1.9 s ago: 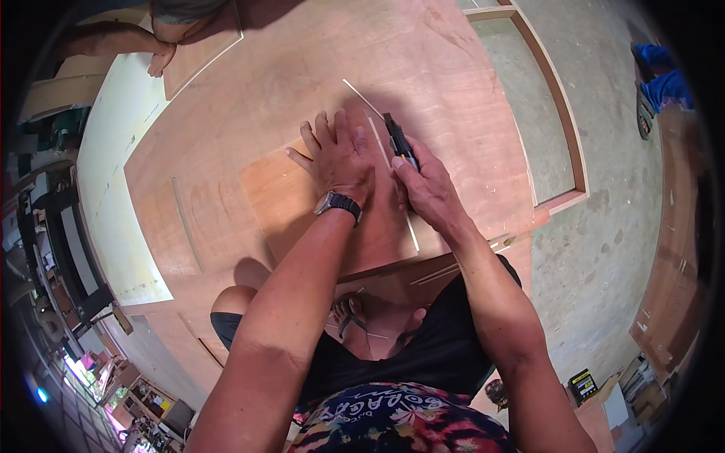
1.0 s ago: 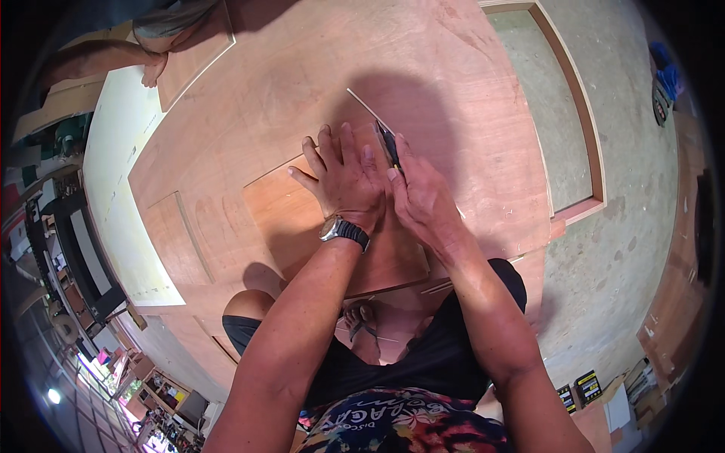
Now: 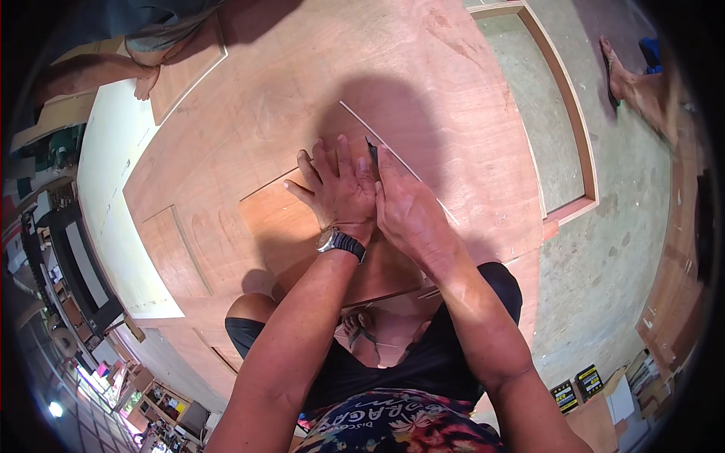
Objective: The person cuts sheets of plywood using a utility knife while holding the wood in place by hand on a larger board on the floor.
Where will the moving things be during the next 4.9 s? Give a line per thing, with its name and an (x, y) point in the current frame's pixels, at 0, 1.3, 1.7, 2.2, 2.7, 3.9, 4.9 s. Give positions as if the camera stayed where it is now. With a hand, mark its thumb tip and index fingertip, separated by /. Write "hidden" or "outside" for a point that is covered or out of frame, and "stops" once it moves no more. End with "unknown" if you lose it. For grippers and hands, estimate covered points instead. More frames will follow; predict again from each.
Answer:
black and yellow utility knife: (375, 162) (389, 188) (396, 203) (402, 219) (413, 247) (429, 288) (440, 265)
left hand: (361, 161)/(340, 138) (364, 158)/(339, 137) (362, 155)/(336, 134) (360, 153)/(334, 132) (359, 150)/(334, 130) (355, 142)/(333, 123) (361, 151)/(337, 131)
right hand: (378, 181)/(389, 148) (395, 212)/(400, 175) (400, 226)/(407, 186) (406, 243)/(413, 204) (416, 270)/(424, 231) (429, 311)/(441, 273) (440, 291)/(451, 250)

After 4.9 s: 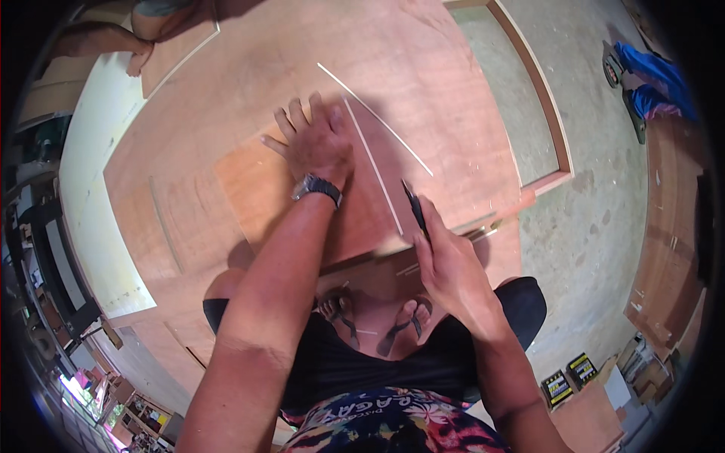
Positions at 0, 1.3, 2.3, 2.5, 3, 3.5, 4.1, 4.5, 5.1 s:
black and yellow utility knife: (417, 211) (355, 126) (394, 215) (400, 231) (410, 254) (411, 216) (355, 121) (350, 116) (369, 156)
right hand: (419, 238)/(426, 196) (358, 145)/(364, 115) (399, 240)/(405, 201) (403, 258)/(412, 218) (414, 281)/(422, 244) (415, 243)/(421, 200) (359, 143)/(363, 110) (355, 135)/(360, 106) (373, 177)/(378, 145)

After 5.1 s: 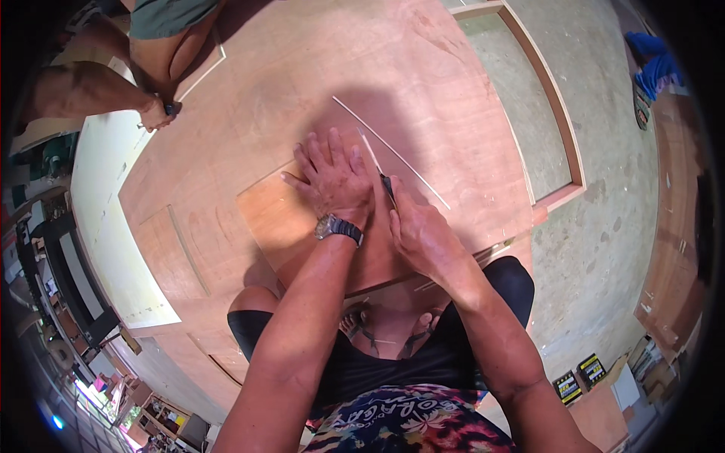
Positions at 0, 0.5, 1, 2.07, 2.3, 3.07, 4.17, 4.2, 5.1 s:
black and yellow utility knife: (389, 190) (408, 237) (425, 276) (375, 150) (369, 150) (392, 197) (430, 284) (430, 283) (374, 151)
right hand: (393, 212)/(396, 178) (413, 261)/(419, 224) (427, 301)/(437, 264) (381, 172)/(381, 136) (375, 171)/(377, 137) (398, 219)/(401, 184) (431, 309)/(438, 276) (431, 308)/(438, 275) (378, 171)/(380, 137)

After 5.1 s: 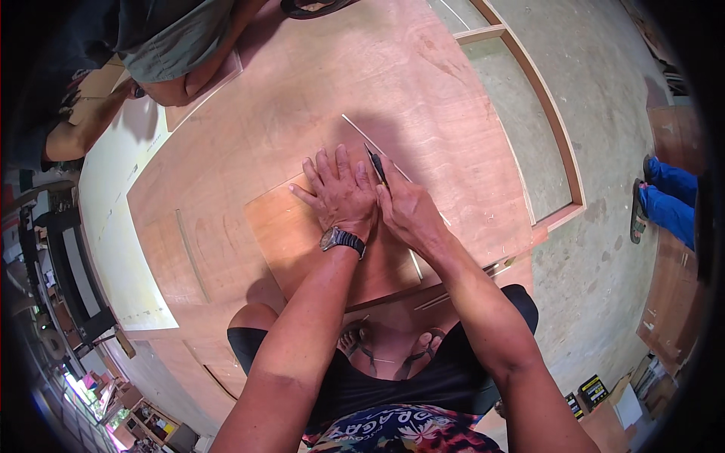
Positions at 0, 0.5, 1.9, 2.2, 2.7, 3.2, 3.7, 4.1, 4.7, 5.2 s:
black and yellow utility knife: (378, 169) (373, 170) (380, 185) (402, 226) (424, 264) (383, 195) (386, 201) (405, 248) (394, 204) (394, 222)
right hand: (382, 187)/(384, 155) (378, 191)/(389, 159) (384, 207)/(393, 175) (405, 245)/(410, 213) (424, 285)/(431, 259) (384, 217)/(394, 183) (388, 220)/(397, 190) (409, 271)/(418, 240) (396, 227)/(407, 196) (400, 245)/(408, 216)

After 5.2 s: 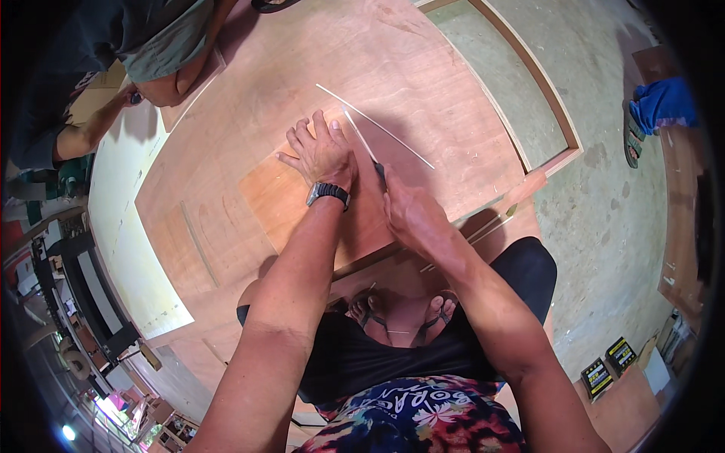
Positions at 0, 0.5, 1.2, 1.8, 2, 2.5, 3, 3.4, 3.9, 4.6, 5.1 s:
black and yellow utility knife: (381, 177) (394, 187) (393, 196) (420, 181) (413, 187) (465, 121) (389, 152) (398, 145) (409, 141) (427, 139) (482, 120)
square plywood panel: (323, 196) (323, 196) (323, 196) (323, 196) (323, 196) (323, 205) (324, 207) (315, 211) (287, 260) (279, 229) (335, 211)
thin pale wood strip: (373, 157) (373, 157) (373, 157) (373, 157) (373, 157) (478, 91) hidden hidden hidden hidden hidden
left hand: (333, 125)/(319, 114) (336, 125)/(321, 115) (335, 125)/(322, 115) (351, 123)/(318, 110) (353, 125)/(317, 107) (390, 262)/(352, 216) (310, 250)/(294, 253) (290, 248)/(287, 252) (229, 284)/(233, 267) (227, 278)/(230, 255) (302, 266)/(267, 251)
right hand: (389, 197)/(394, 170) (398, 209)/(403, 177) (399, 215)/(403, 181) (421, 205)/(425, 182) (413, 208)/(425, 193) (459, 144)/(471, 133) (392, 173)/(402, 159) (381, 179)/(391, 174) (390, 161)/(397, 153) (408, 125)/(405, 124) (490, 81)/(461, 96)

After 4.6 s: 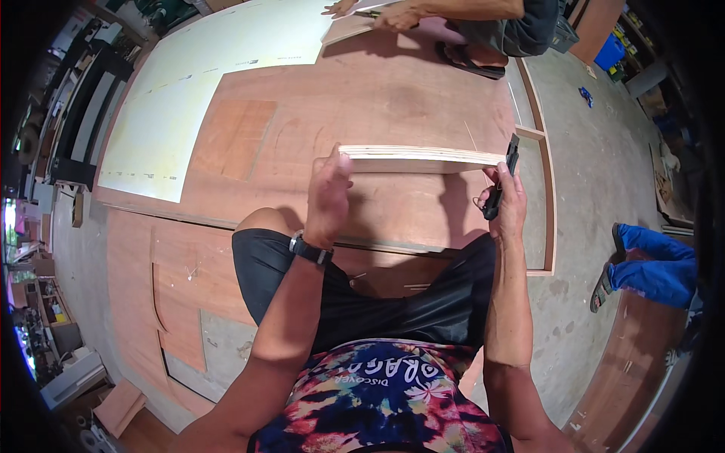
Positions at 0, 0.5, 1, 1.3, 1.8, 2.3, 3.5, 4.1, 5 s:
black and yellow utility knife: (502, 178) (522, 192) (510, 218) (520, 244) (534, 212) (517, 205) (378, 179) (401, 185) (426, 190)
square plywood panel: (421, 157) (450, 174) (449, 193) (452, 222) (482, 184) (468, 169) stops
square plywood panel with pale edging: (357, 25) (357, 25) (357, 25) (357, 25) (357, 25) (351, 117) (332, 160) (336, 173) (346, 172)
left hand: (345, 158)/(344, 153) (427, 181)/(422, 158) (440, 210)/(447, 191) (456, 262)/(473, 246) (428, 230)/(408, 196) (351, 157)/(323, 144) (299, 186)/(281, 189) (302, 209)/(289, 212) (364, 157)/(347, 130)
right hand: (503, 164)/(494, 167) (537, 176)/(519, 176) (532, 195)/(510, 195) (514, 226)/(501, 220) (516, 204)/(516, 194) (504, 191)/(508, 191) (371, 195)/(375, 195) (387, 201)/(391, 199) (413, 199)/(419, 202)

